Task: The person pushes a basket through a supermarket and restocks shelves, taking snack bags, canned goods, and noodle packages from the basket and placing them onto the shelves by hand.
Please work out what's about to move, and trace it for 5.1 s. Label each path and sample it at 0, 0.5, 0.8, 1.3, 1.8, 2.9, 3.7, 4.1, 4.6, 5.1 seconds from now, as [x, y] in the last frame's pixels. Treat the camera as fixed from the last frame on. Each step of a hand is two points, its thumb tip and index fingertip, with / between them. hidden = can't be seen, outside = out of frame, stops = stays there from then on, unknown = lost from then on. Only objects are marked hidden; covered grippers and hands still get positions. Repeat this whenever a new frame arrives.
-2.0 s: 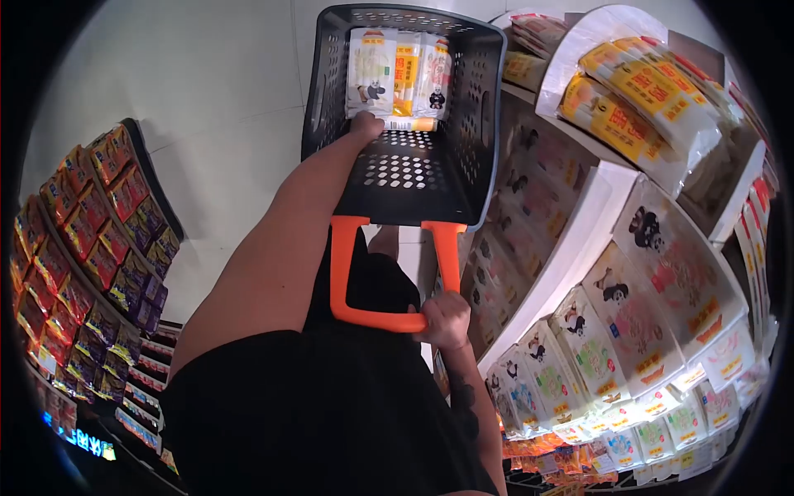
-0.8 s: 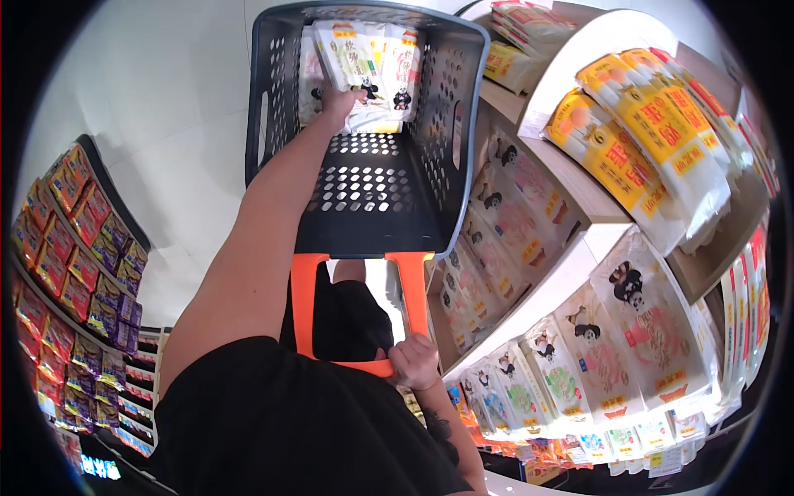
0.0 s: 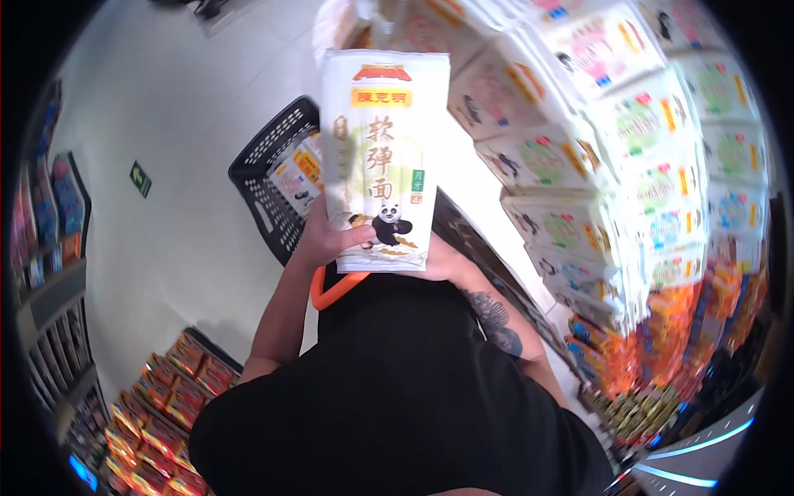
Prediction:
white and green panda noodle pack: [383, 161] [493, 222] [487, 216] [534, 200] [539, 170] [528, 168] stops
left hand: [373, 230]/[366, 186] [463, 282]/[473, 237] [458, 272]/[465, 235] [506, 217]/[511, 194] [515, 164]/[517, 144] [435, 182]/[434, 169] [317, 202]/[319, 205] [304, 199]/[311, 200] [299, 195]/[306, 194] [283, 190]/[287, 189]
right hand: [388, 266]/[376, 239] [523, 260]/[528, 229] [517, 260]/[525, 230] [574, 243]/[596, 220] [613, 189]/[622, 194] [519, 218]/[523, 223] [357, 247]/[356, 245] [359, 248]/[358, 247] [357, 245]/[355, 245] [347, 234]/[346, 237]

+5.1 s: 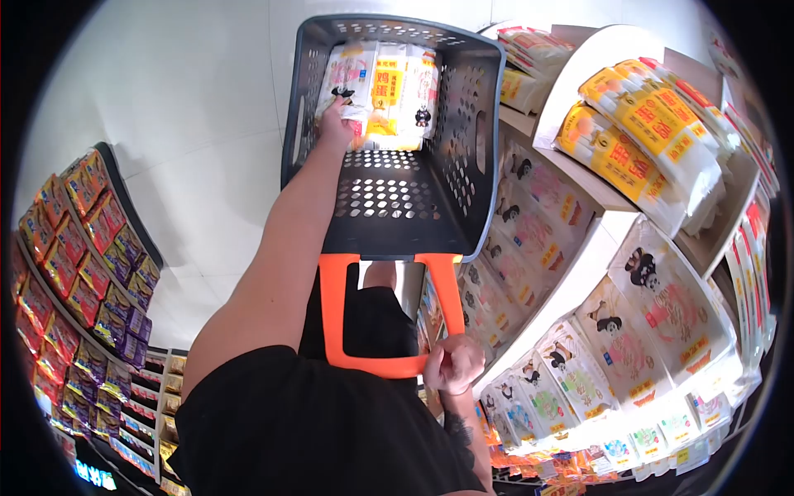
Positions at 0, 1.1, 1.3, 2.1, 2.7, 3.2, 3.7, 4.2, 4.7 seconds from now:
black shopping basket with orange handle: [391, 155] outside stops
white and pink panda noodle pack: [347, 81] [695, 320] [663, 422] [657, 437] [608, 448] [556, 432] [624, 346] [619, 344] [605, 340]
left hand: [338, 94]/[342, 95] [527, 452]/[620, 339] outside/[633, 467] [638, 419]/[650, 394] [596, 436]/[612, 426] [557, 405]/[573, 400] [616, 321]/[619, 309] [619, 338]/[622, 317] [623, 328]/[620, 307]
right hand: [443, 343]/[442, 349] [526, 204]/[535, 167] [675, 388]/[692, 343] [645, 473]/[658, 459] [606, 483]/[616, 472] [555, 483]/[566, 481] [638, 403]/[651, 405] [635, 415]/[635, 418] [643, 435]/[641, 441]

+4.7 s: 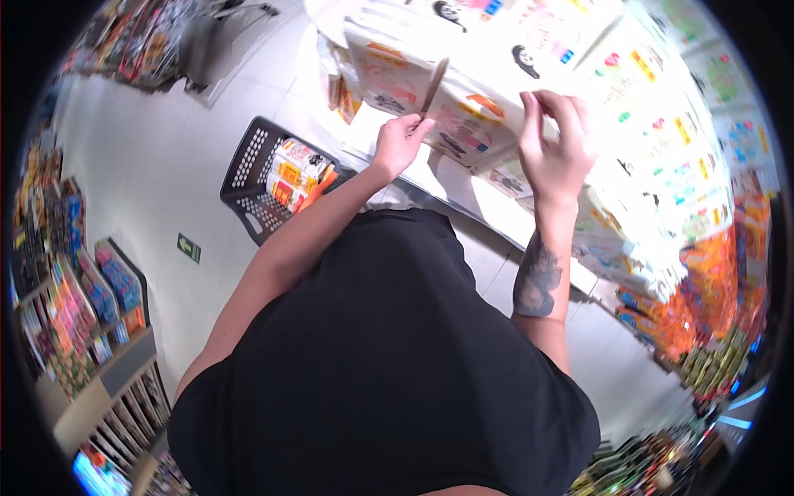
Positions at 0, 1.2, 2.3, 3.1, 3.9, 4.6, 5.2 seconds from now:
black shopping basket with orange handle: [283, 180] [280, 186] [260, 173] [246, 169] [247, 165] [248, 168] [236, 171]
white and pink panda noodle pack: [304, 157] [304, 157] [297, 145] [295, 148] [274, 178] [238, 175] [296, 154]
left hand: [431, 123]/[425, 121] [316, 182]/[316, 185] [306, 151]/[307, 166] [289, 159]/[290, 162] [263, 181]/[265, 183] [220, 185]/[229, 184] [238, 228]/[244, 212]
right hand: [529, 95]/[536, 98] [289, 209]/[292, 204] [272, 205]/[275, 201] [260, 198]/[262, 196] [263, 196]/[264, 192] [263, 196]/[267, 193] [265, 107]/[256, 116]

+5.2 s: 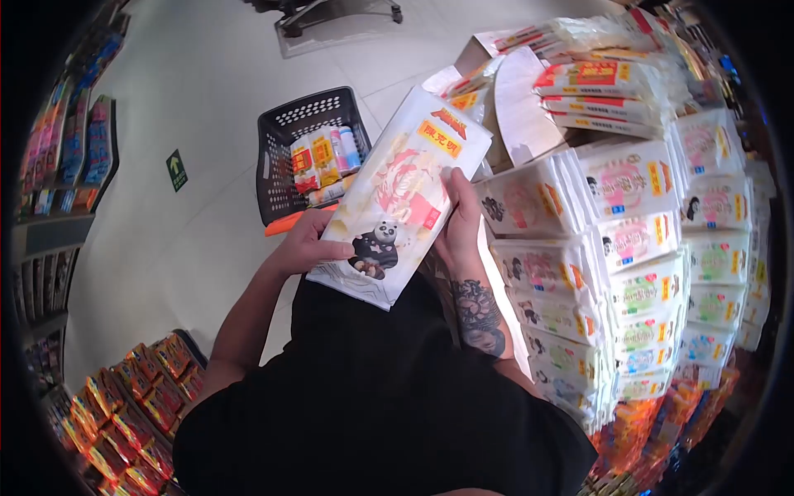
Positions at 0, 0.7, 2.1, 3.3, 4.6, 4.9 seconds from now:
black shopping basket with orange handle: [313, 159] [313, 159] [313, 159] [313, 159] [279, 124] [296, 84]
white and pink panda noodle pack: [401, 196] [491, 236] [513, 216] stops
left hand: [348, 249]/[357, 234] [429, 246]/[447, 227] [360, 245]/[364, 244] [357, 211]/[360, 205] [276, 191]/[269, 186] [270, 128]/[265, 124]
right hand: [461, 168]/[429, 157] [506, 251]/[527, 233] [402, 286]/[402, 282] [417, 258]/[415, 250] [310, 187]/[316, 187] [300, 135]/[305, 135]

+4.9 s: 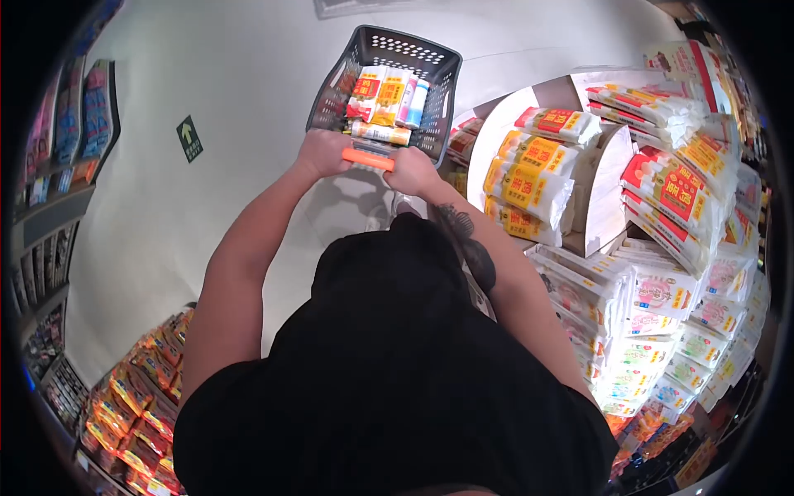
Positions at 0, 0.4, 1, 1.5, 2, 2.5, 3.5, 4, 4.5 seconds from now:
black shopping basket with orange handle: [385, 105] [445, 41] [492, 17] [516, 9] [538, 13] [566, 16] [597, 23] [592, 20] [588, 22]
left hand: [350, 156]/[344, 150] [369, 63]/[368, 57] outside outside outside outside [591, 2]/outside [593, 1]/outside outside
right hand: [390, 174]/[393, 171] [409, 90]/[407, 90] [442, 30]/[438, 31] [482, 13]/[482, 12] [524, 17]/[524, 20] [561, 19]/[562, 21] [599, 20]/[601, 24] [599, 17]/[601, 22] [573, 35]/[570, 40]

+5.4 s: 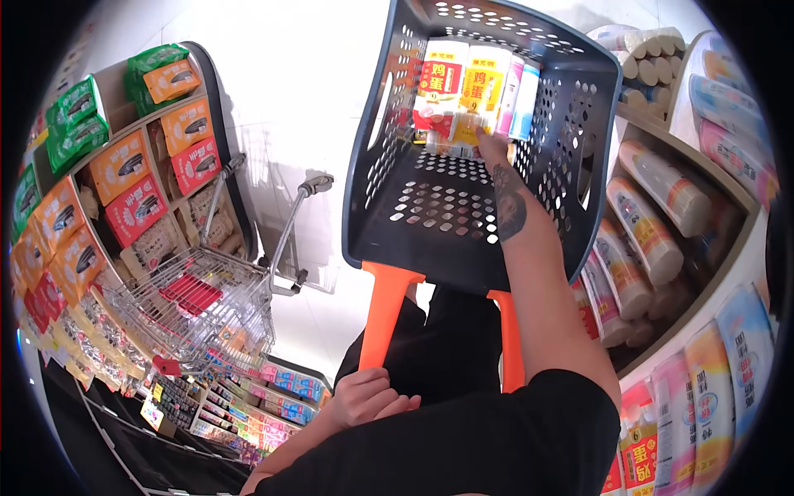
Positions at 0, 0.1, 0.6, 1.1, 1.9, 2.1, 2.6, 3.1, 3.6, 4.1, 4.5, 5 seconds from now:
black shopping basket with orange handle: [478, 155] [478, 151] [483, 156] [499, 176] stops
yellow and white egg noodle pack: [480, 94] [481, 94] [475, 223] outside outside outside outside outside outside [562, 470] [563, 472] outside
left hand: [415, 391]/[391, 402] [416, 393]/[391, 403] [400, 433]/[408, 410] outside outside outside outside [555, 495]/[570, 493] [551, 487]/[568, 481] [547, 451]/[568, 447] [554, 448]/[571, 443] [513, 375]/[520, 360]
right hand: [474, 127]/[476, 132] [478, 128]/[479, 133] [508, 186]/[494, 193] outside outside outside outside/[584, 493] outside/[547, 492] [539, 479]/[538, 476] [533, 441]/[537, 440] [533, 444]/[537, 441] [484, 487]/[490, 486]

